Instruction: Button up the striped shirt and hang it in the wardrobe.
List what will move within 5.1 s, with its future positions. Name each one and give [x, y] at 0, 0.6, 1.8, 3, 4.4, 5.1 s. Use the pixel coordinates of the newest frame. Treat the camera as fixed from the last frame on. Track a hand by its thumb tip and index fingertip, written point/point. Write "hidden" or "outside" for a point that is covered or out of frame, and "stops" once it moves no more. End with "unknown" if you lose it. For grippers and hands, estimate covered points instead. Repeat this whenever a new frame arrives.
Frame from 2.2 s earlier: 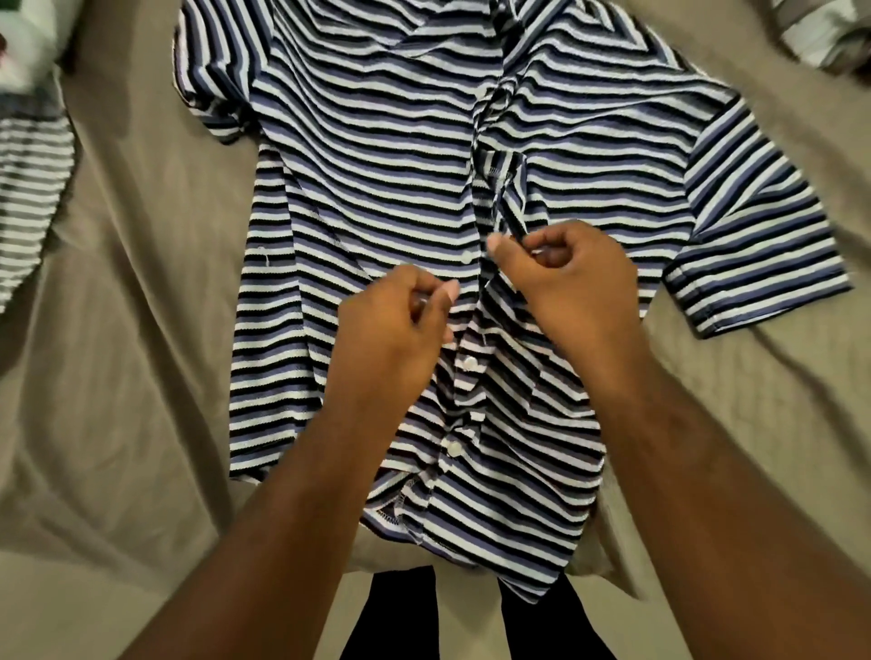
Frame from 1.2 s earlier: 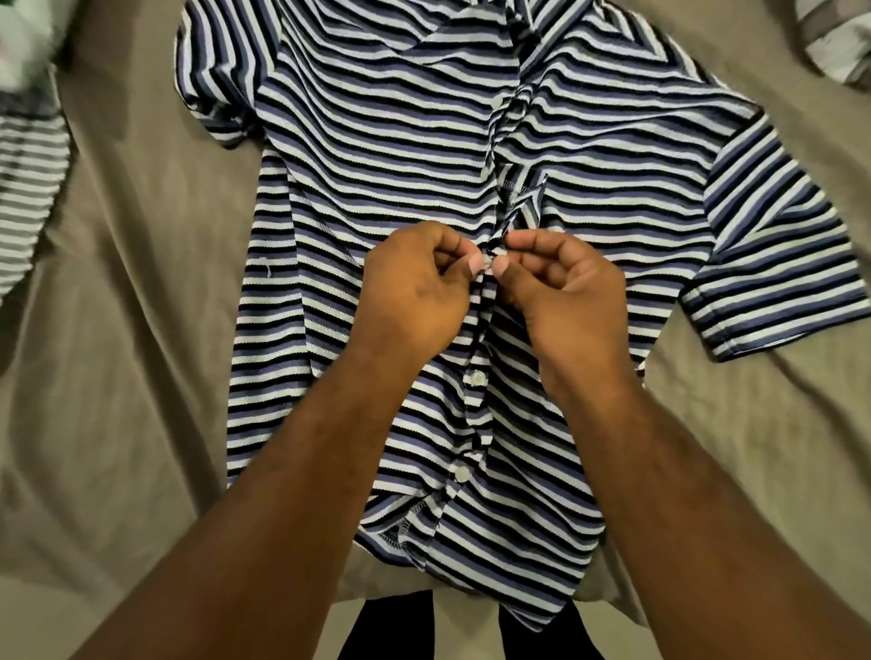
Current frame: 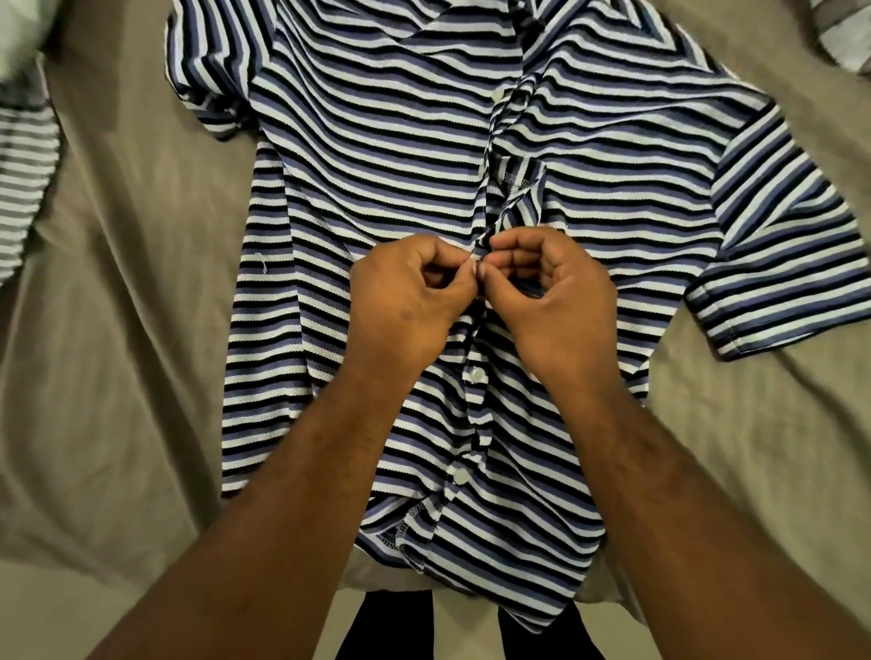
striped short-sleeved shirt: [470, 259] [465, 257] [467, 268] [465, 279] [470, 267] [475, 269]
left hand: [474, 267]/[473, 265] [455, 365]/[453, 355] [469, 247]/[463, 243] [458, 253]/[460, 259] [480, 209]/[443, 208] [480, 208]/[471, 191]
right hand: [482, 269]/[495, 243] [483, 336]/[483, 328] [494, 254]/[512, 211] [471, 266]/[490, 224] [525, 231]/[522, 219] [534, 223]/[530, 216]

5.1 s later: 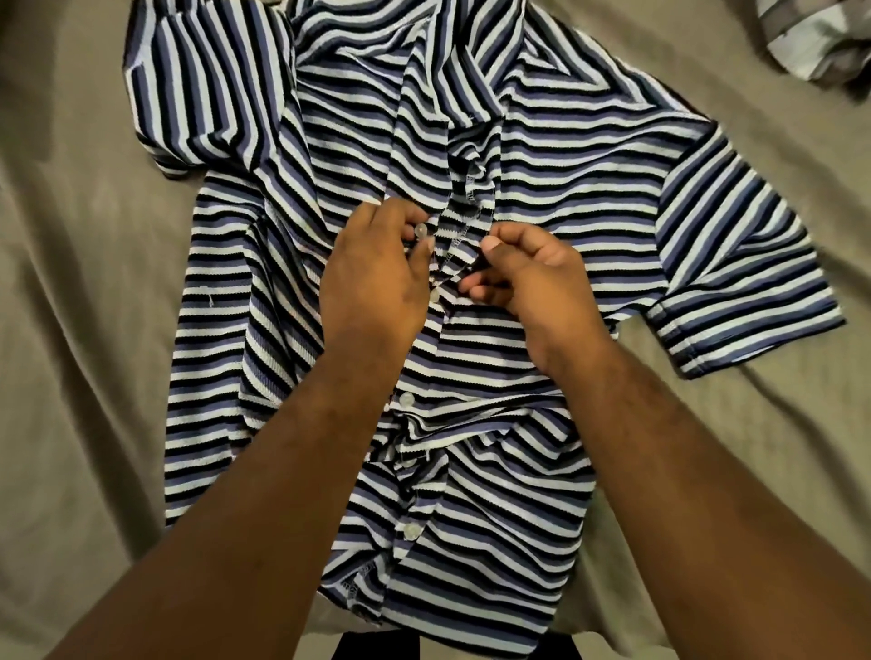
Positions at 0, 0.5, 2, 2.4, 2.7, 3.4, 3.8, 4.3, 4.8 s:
striped short-sleeved shirt: [429, 293] [426, 295] [410, 309] [413, 310] [412, 308] [412, 316] [414, 313] [407, 326] [410, 359]
left hand: [429, 231]/[420, 213] [431, 236]/[412, 223] [412, 242]/[409, 232] [409, 247]/[407, 234] [399, 238]/[409, 234] [403, 240]/[406, 237] [396, 232]/[406, 245] [390, 273]/[402, 295] [381, 310]/[384, 331]
right hand: [487, 244]/[482, 236] [473, 209]/[477, 222] [429, 239]/[432, 235] [436, 240]/[427, 254] [415, 242]/[427, 246] [415, 244]/[421, 248] [421, 242]/[423, 243] [436, 260]/[443, 304] [429, 289]/[443, 347]

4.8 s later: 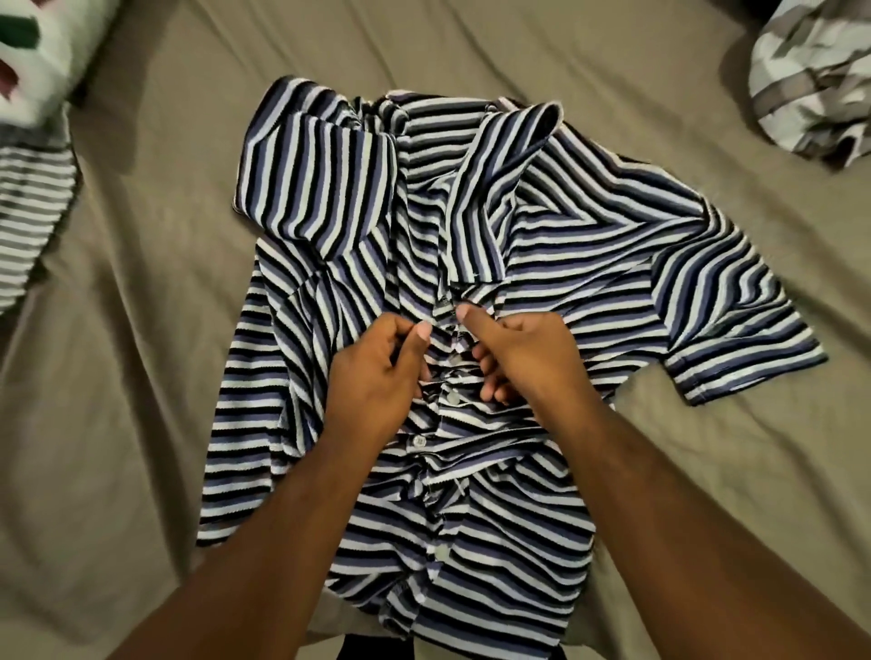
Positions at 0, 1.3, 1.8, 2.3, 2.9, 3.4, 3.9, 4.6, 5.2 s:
striped short-sleeved shirt: [446, 367] outside [478, 195] [485, 501] [484, 427] [496, 451] [608, 519] outside hidden

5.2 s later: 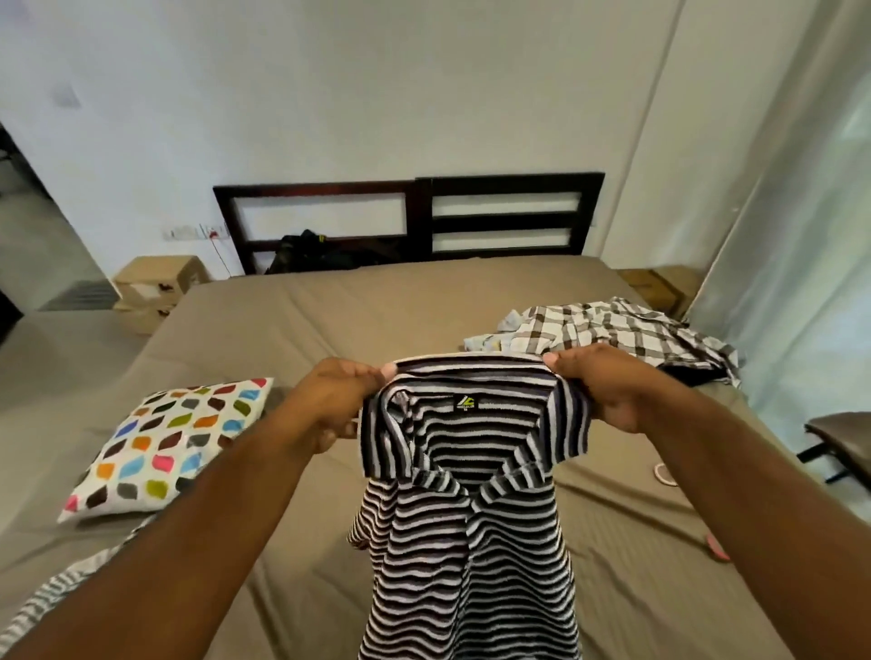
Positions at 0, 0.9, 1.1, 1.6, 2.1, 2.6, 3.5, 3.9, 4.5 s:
striped short-sleeved shirt: [470, 517] [471, 516] [474, 533] [487, 577] [465, 540] [509, 470] stops
metal wire hanger: [759, 529] [759, 529] [759, 529] [759, 529] [759, 529] [759, 529] [759, 529] [757, 517] [747, 486]
left hand: [397, 368]/[397, 391] [404, 444]/[400, 420] [407, 423]/[386, 430] [386, 541]/[367, 533] [357, 414]/[346, 413] [394, 564]/[391, 551] [699, 520]/[688, 522] [712, 530]/[701, 533] [710, 522]/[704, 522]
right hand: [544, 361]/[532, 378] [569, 377]/[547, 378] [557, 425]/[549, 409] [535, 444]/[542, 429] [536, 399]/[541, 403] [514, 538]/[515, 523] [795, 561]/[802, 554] [778, 564]/[787, 560] [794, 490]/[784, 493]

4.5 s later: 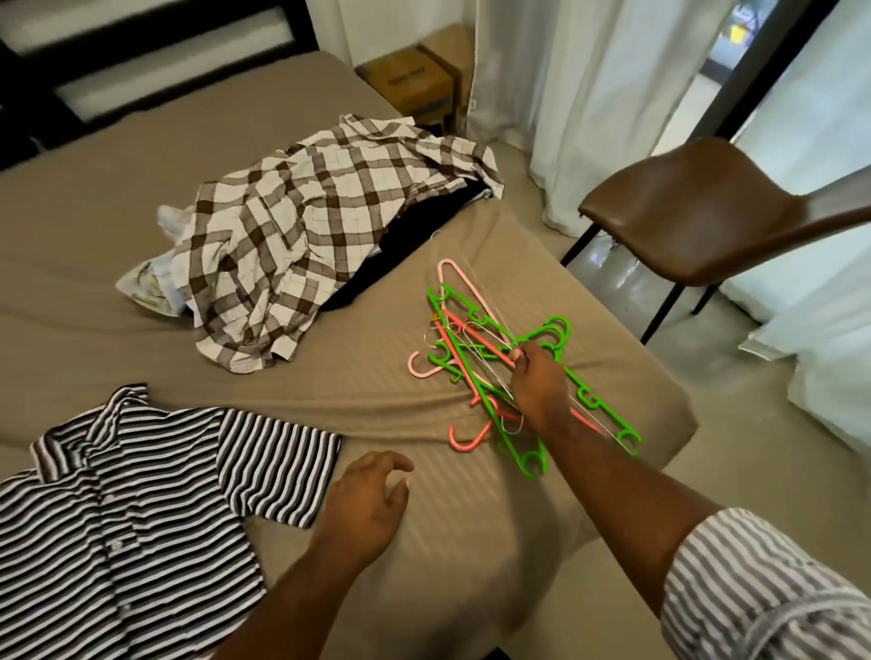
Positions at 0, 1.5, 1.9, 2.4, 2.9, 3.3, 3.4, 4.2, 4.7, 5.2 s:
striped short-sleeved shirt: [136, 538] [136, 538] [141, 580] [97, 591] [55, 613] [62, 619] [65, 618] [51, 623] outside outside
metal wire hanger: [487, 357] [61, 577] [139, 400] [43, 359] [24, 367] [7, 374] [8, 379] [61, 470] [21, 494] outside
left hand: [407, 482]/[413, 469] [25, 568]/[53, 550] [73, 470]/[53, 446] outside outside outside outside outside outside outside
right hand: [522, 355]/[516, 358] [74, 556]/[68, 549] [141, 431]/[132, 430] [51, 397]/[36, 399] [27, 401]/[12, 404] [8, 413]/outside [10, 419]/outside [68, 479]/[65, 495] outside outside

